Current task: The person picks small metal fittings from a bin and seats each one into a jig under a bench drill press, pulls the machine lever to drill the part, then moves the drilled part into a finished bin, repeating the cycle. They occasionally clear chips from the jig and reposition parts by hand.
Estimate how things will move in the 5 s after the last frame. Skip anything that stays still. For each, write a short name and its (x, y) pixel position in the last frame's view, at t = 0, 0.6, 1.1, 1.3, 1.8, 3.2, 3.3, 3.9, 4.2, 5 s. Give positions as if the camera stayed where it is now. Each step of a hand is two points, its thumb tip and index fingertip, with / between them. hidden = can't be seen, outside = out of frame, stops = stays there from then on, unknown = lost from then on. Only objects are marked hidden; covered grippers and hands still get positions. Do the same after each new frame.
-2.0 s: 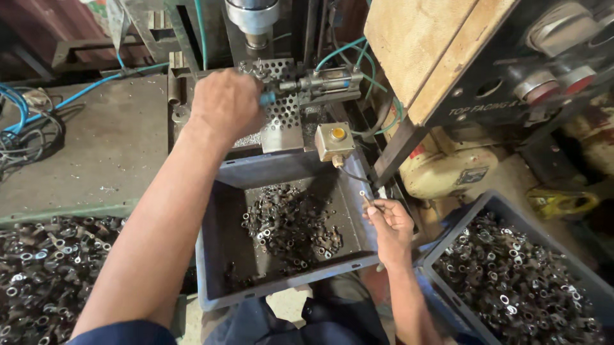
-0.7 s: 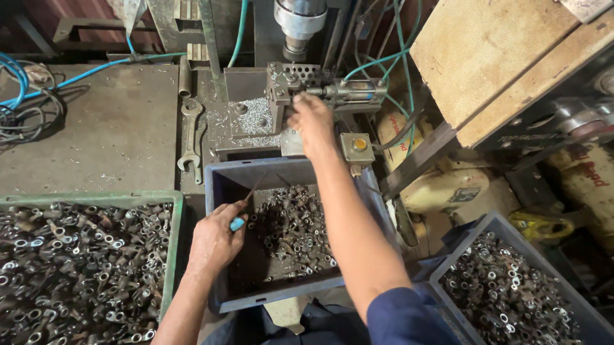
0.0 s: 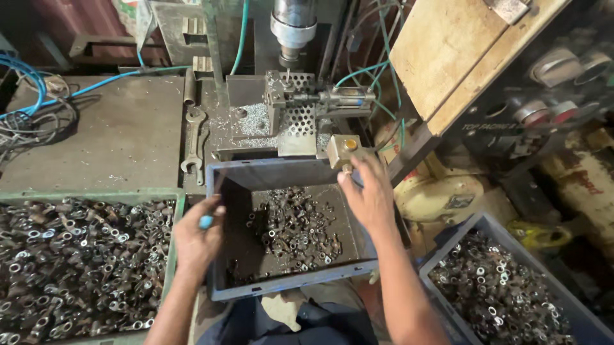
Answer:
blue-handled screwdriver: (213, 199) (84, 223) (62, 219) (58, 218) (64, 240) (245, 232) (244, 230) (234, 173) (270, 113) (285, 107)
small metal eye fitting: hidden hidden hidden hidden (91, 247) (370, 212) (371, 211) (372, 212) (370, 212) (368, 213)
left hand: (221, 208)/(215, 196) (96, 252)/(95, 244) (77, 241)/(68, 234) (81, 236)/(63, 239) (90, 250)/(86, 245) (248, 248)/(245, 231) (247, 248)/(243, 228) (250, 176)/(250, 163) (260, 118)/(266, 110) (271, 113)/(271, 107)
right hand: (343, 177)/(354, 158) (352, 229)/(360, 216) (352, 229)/(359, 217) (352, 229)/(359, 217) (348, 231)/(354, 218) (370, 223)/(372, 212) (373, 224)/(375, 213) (373, 222)/(374, 215) stops

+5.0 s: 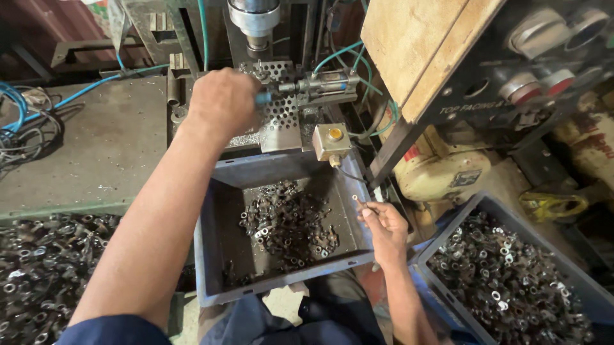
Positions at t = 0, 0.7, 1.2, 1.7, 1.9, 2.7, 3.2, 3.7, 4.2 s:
blue-handled screwdriver: (261, 99) (234, 234) (234, 238) (234, 238) (234, 238) (189, 234) (71, 247) (67, 236) (68, 237)
small metal eye fitting: (360, 202) (292, 127) (278, 94) (277, 95) (273, 93) (264, 89) stops
left hand: (247, 107)/(247, 100) (233, 240)/(236, 226) (234, 241)/(236, 226) (233, 242)/(236, 225) (235, 241)/(237, 225) (200, 234)/(196, 223) (88, 275)/(86, 263) (75, 264)/(77, 243) (81, 261)/(82, 251)
right hand: (366, 213)/(367, 206) (304, 134)/(301, 125) (285, 93)/(285, 92) (286, 92)/(287, 93) (278, 89)/(278, 87) (332, 165)/(344, 141) (347, 219)/(355, 205) stops

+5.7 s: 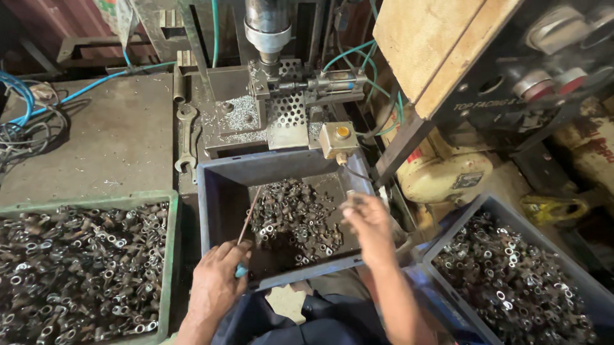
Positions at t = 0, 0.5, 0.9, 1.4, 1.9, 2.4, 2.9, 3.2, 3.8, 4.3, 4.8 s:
blue-handled screwdriver: (243, 235) (231, 229) (222, 185) (266, 100) (244, 93) (240, 205) (240, 205) (239, 206) (74, 222) (48, 245) (55, 246)
small metal eye fitting: (351, 200) (371, 202) (372, 204) (367, 201) (366, 199) (296, 123) (279, 94) (273, 87) stops
left hand: (246, 265)/(248, 246) (237, 253)/(229, 232) (229, 194)/(223, 182) (253, 104)/(247, 103) (253, 111)/(253, 100) (240, 215)/(242, 201) (240, 214)/(242, 199) (239, 213)/(241, 199) (88, 239)/(83, 227) (78, 259)/(70, 250) (77, 249)/(72, 248)
right hand: (347, 214)/(351, 198) (369, 211)/(376, 198) (377, 209)/(378, 202) (370, 213)/(371, 205) (370, 210)/(371, 202) (306, 129)/(304, 125) (284, 91)/(286, 87) (323, 139)/(330, 124) (354, 218)/(366, 201) (354, 219)/(362, 206) (349, 223)/(354, 208)

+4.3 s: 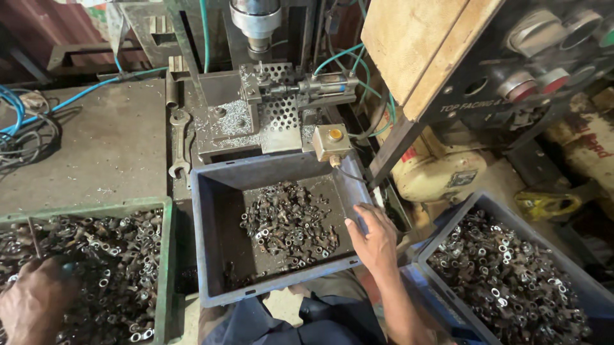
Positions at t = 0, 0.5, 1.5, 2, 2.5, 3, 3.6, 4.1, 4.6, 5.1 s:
blue-handled screwdriver: (40, 255) (48, 256) (225, 226) (226, 232) (226, 230) (215, 195) (262, 100) (261, 94) (227, 203) (232, 199)
small metal eye fitting: hidden (78, 258) (367, 204) (371, 205) (363, 202) (364, 203) (360, 205) (358, 204) (309, 154) (275, 96)
left hand: (72, 268)/(63, 260) (70, 258)/(65, 257) (235, 245)/(230, 235) (236, 250)/(231, 239) (233, 249)/(228, 234) (227, 196)/(222, 185) (243, 102)/(241, 103) (248, 107)/(248, 100) (231, 209)/(231, 198) (232, 209)/(233, 197)
right hand: (349, 220)/(357, 207) (344, 224)/(349, 209) (371, 207)/(368, 201) (368, 214)/(372, 198) (367, 213)/(372, 204) (368, 214)/(372, 204) (364, 217)/(365, 208) (363, 218)/(364, 209) (321, 162)/(318, 152) (281, 94)/(281, 93)

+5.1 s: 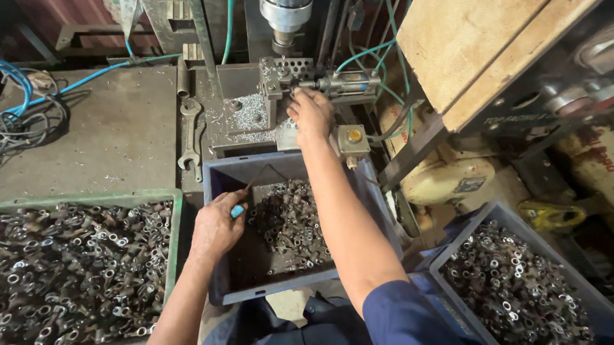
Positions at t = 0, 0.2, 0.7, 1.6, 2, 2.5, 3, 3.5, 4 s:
blue-handled screwdriver: (244, 196) (245, 193) (240, 193) (70, 231) (85, 229) (107, 228) (101, 239) (257, 253) (253, 236)
small metal eye fitting: hidden hidden hidden hidden hidden hidden (135, 245) (271, 261) (338, 226)
left hand: (244, 205)/(245, 194) (243, 205)/(245, 193) (243, 202)/(242, 189) (91, 255)/(84, 256) (105, 250)/(99, 241) (125, 249)/(126, 236) (141, 253)/(130, 250) (276, 271)/(271, 237) (265, 260)/(253, 221)
right hand: (298, 90)/(297, 89) (291, 89)/(290, 86) (345, 142)/(357, 128) (360, 224)/(367, 211) (359, 225)/(365, 212) (359, 223)/(365, 211) (347, 233)/(350, 218) (279, 284)/(272, 259) (340, 232)/(335, 222)

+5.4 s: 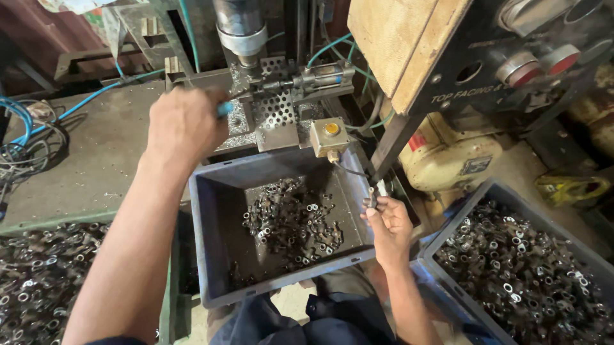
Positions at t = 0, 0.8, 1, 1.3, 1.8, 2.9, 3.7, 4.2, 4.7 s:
blue-handled screwdriver: (227, 105) (229, 202) (231, 202) (231, 203) (232, 201) (107, 224) (103, 238) (106, 242) (240, 242)
small metal eye fitting: (371, 198) (319, 166) (276, 115) (267, 95) (257, 87) stops
left hand: (217, 116)/(223, 102) (229, 206)/(227, 196) (232, 210)/(232, 197) (233, 211)/(232, 198) (233, 210)/(232, 197) (121, 243)/(116, 227) (122, 267)/(119, 244) (116, 265)/(112, 255) (255, 256)/(245, 243)
right hand: (370, 210)/(377, 199) (336, 169)/(331, 160) (292, 118)/(290, 112) (279, 93)/(281, 91) (267, 104)/(271, 86) (348, 211)/(358, 195) (351, 211)/(358, 198) (350, 213)/(358, 199) (280, 255)/(276, 229)

